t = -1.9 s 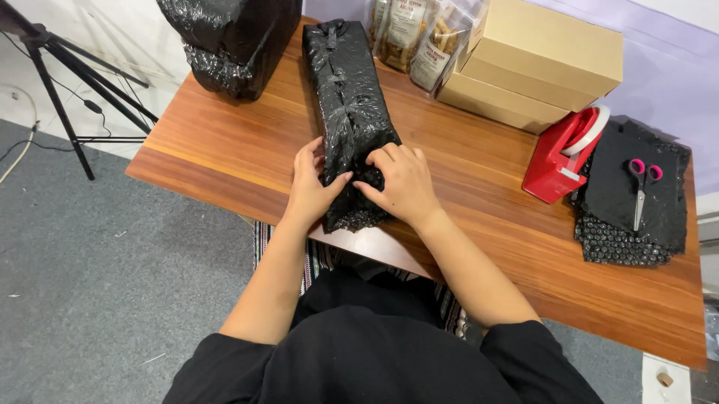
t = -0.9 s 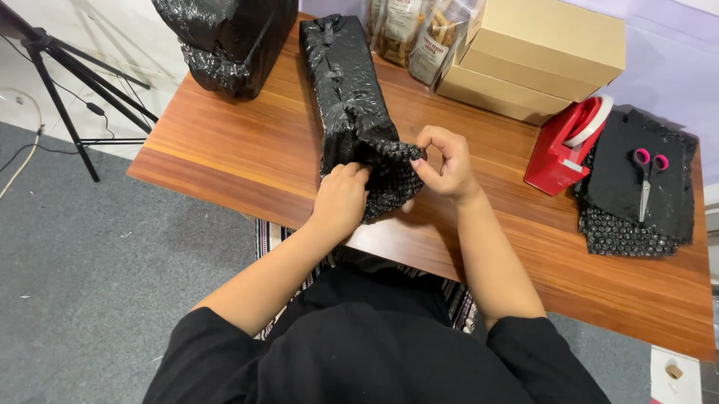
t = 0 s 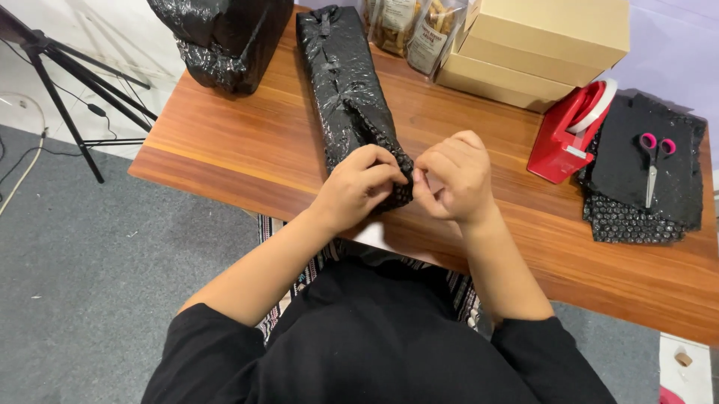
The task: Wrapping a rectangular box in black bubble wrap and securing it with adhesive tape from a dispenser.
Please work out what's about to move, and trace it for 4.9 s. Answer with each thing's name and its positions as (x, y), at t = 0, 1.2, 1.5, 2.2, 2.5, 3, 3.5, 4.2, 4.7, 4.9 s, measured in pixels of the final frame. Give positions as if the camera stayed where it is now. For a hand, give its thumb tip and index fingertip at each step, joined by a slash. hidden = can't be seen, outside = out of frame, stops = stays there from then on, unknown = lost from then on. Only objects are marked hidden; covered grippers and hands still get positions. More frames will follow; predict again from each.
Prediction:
left hand: (393, 178)/(402, 181) (378, 180)/(396, 183) (373, 175)/(395, 188) (388, 197)/(392, 176) (377, 186)/(393, 173) (392, 172)/(396, 168) (382, 180)/(385, 160) (386, 197)/(397, 190) (378, 175)/(386, 170) (370, 182)/(379, 177)
right hand: (412, 170)/(420, 174) (445, 156)/(441, 148) (428, 172)/(439, 155) (422, 176)/(425, 170) (417, 174)/(430, 173) (438, 149)/(451, 150) (425, 164)/(419, 158) (417, 190)/(421, 200) (410, 194)/(416, 200) (404, 205)/(413, 204)

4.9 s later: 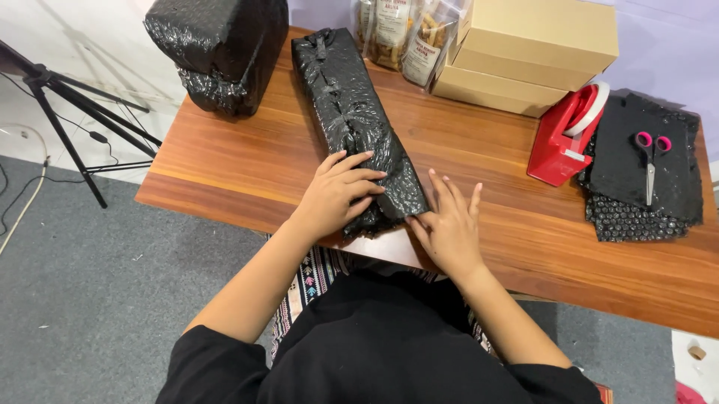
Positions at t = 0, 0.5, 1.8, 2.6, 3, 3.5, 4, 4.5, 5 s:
long box wrapped in black bubble wrap: (351, 118) (347, 116) (344, 113) (345, 114) (345, 114) (354, 140) stops
left hand: (373, 198)/(381, 192) (367, 208)/(370, 192) (335, 217)/(344, 195) (333, 194)/(315, 173) (333, 199)/(319, 178) (339, 233)/(329, 201) (341, 238)/(325, 206) (344, 242)/(327, 205) (349, 253)/(325, 202)
right hand: (407, 218)/(416, 217) (384, 185)/(388, 180) (377, 185)/(366, 187) (362, 190)/(357, 185) (366, 196)/(352, 189) (370, 224)/(357, 217) (358, 219)/(351, 214) (363, 220)/(345, 207) (365, 240)/(353, 230)

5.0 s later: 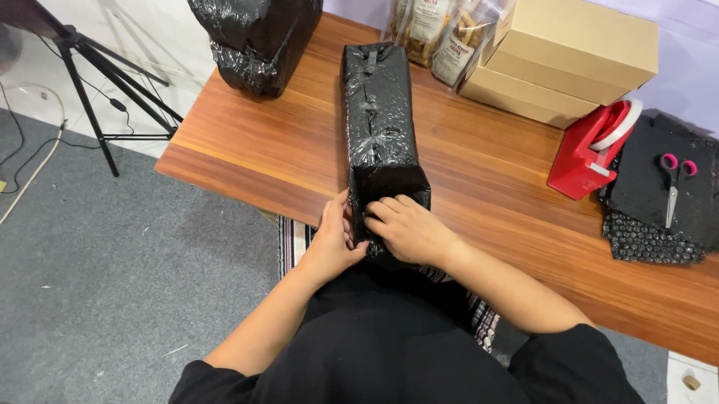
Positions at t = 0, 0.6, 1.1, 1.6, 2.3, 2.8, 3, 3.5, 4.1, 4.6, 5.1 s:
left hand: (364, 244)/(345, 191) (370, 256)/(347, 188) (358, 235)/(355, 232) (370, 226)/(356, 216) (361, 232)/(353, 229) (355, 255)/(339, 229) (343, 251)/(346, 239) (354, 183)/(346, 134) (367, 190)/(366, 148) (372, 185)/(364, 150) (372, 185)/(364, 151)
right hand: (381, 233)/(370, 222) (371, 238)/(375, 228) (372, 206)/(365, 196) (373, 202)/(371, 196) (364, 209)/(371, 207) (365, 217)/(366, 213) (365, 215)/(364, 212) (363, 221)/(365, 209) (362, 250)/(380, 223) (372, 228)/(385, 232) (378, 231)/(387, 209)

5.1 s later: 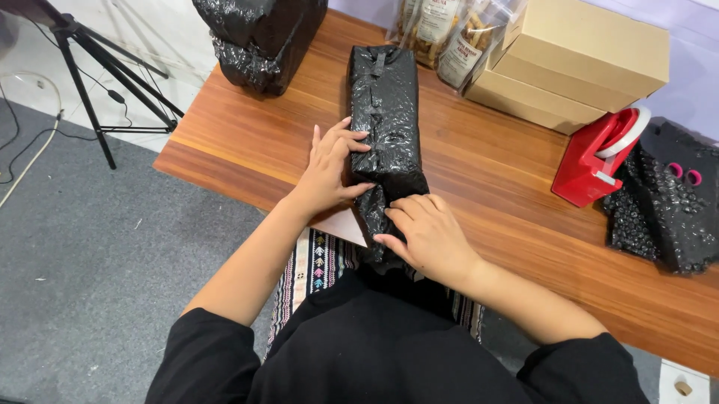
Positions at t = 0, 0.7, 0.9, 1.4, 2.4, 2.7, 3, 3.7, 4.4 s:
left hand: (374, 188)/(366, 153) (372, 191)/(366, 153) (370, 192)/(365, 153) (379, 193)/(366, 152) (379, 201)/(369, 150) (379, 202)/(370, 150) (380, 201)/(366, 142) (380, 204)/(348, 145) (368, 210)/(347, 147)
right hand: (379, 236)/(389, 212) (379, 247)/(371, 224) (379, 251)/(372, 227) (378, 290)/(367, 227) (403, 217)/(416, 202) (404, 211)/(413, 199) (387, 208)/(406, 196) (384, 220)/(390, 196) (392, 205)/(381, 196)

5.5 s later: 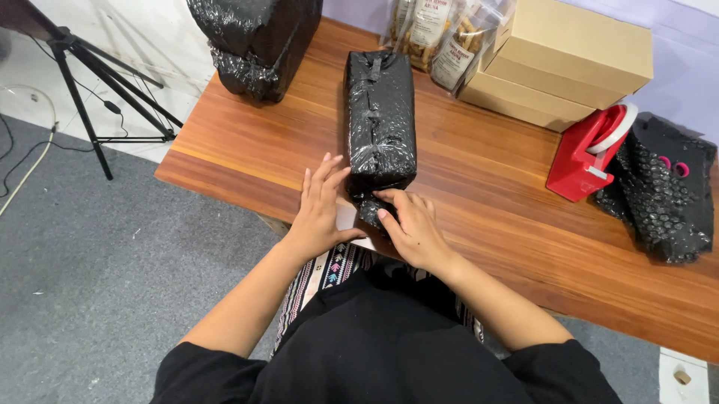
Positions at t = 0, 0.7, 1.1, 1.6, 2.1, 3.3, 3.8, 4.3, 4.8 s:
left hand: (366, 237)/(351, 168) (354, 214)/(363, 201) (354, 214)/(362, 203) (359, 208)/(355, 198) (355, 202)/(353, 202) (375, 203)/(360, 194) (376, 195)/(359, 190) (382, 188)/(366, 177) (379, 177)/(367, 174)
right hand: (381, 210)/(377, 195) (402, 210)/(394, 201) (388, 206)/(384, 198) (391, 198)/(391, 193) (388, 205)/(390, 186) (393, 191)/(402, 187) (391, 181)/(402, 175) (390, 178)/(405, 179) (390, 164)/(401, 161)

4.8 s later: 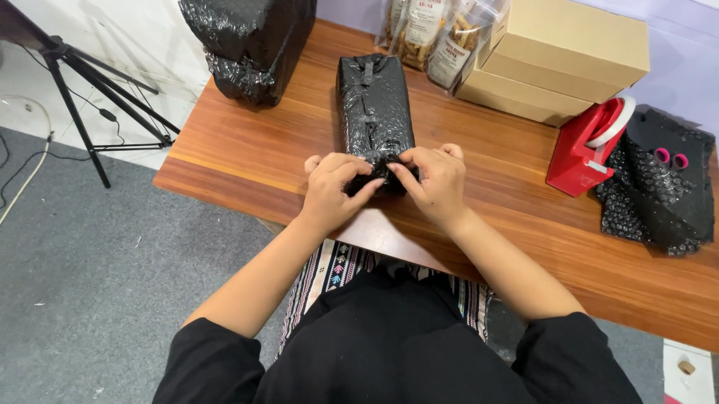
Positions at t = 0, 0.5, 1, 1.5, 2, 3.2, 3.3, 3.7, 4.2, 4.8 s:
long box wrapped in black bubble wrap: (375, 122) (376, 120) (375, 119) (376, 116) (404, 146) (449, 130) stops
left hand: (380, 179)/(368, 175) (379, 169)/(364, 148) (384, 177)/(384, 162) (387, 170)/(382, 165) (369, 187)/(365, 188) (399, 134)/(397, 120) stops
right hand: (391, 165)/(402, 161) (387, 155)/(393, 155) (388, 152)/(402, 145) (394, 125)/(390, 111) (404, 181)/(412, 158) (522, 158)/(523, 144) (572, 155)/(581, 145) (593, 162)/(593, 170) (608, 160)/(607, 165) (588, 178)/(589, 179)

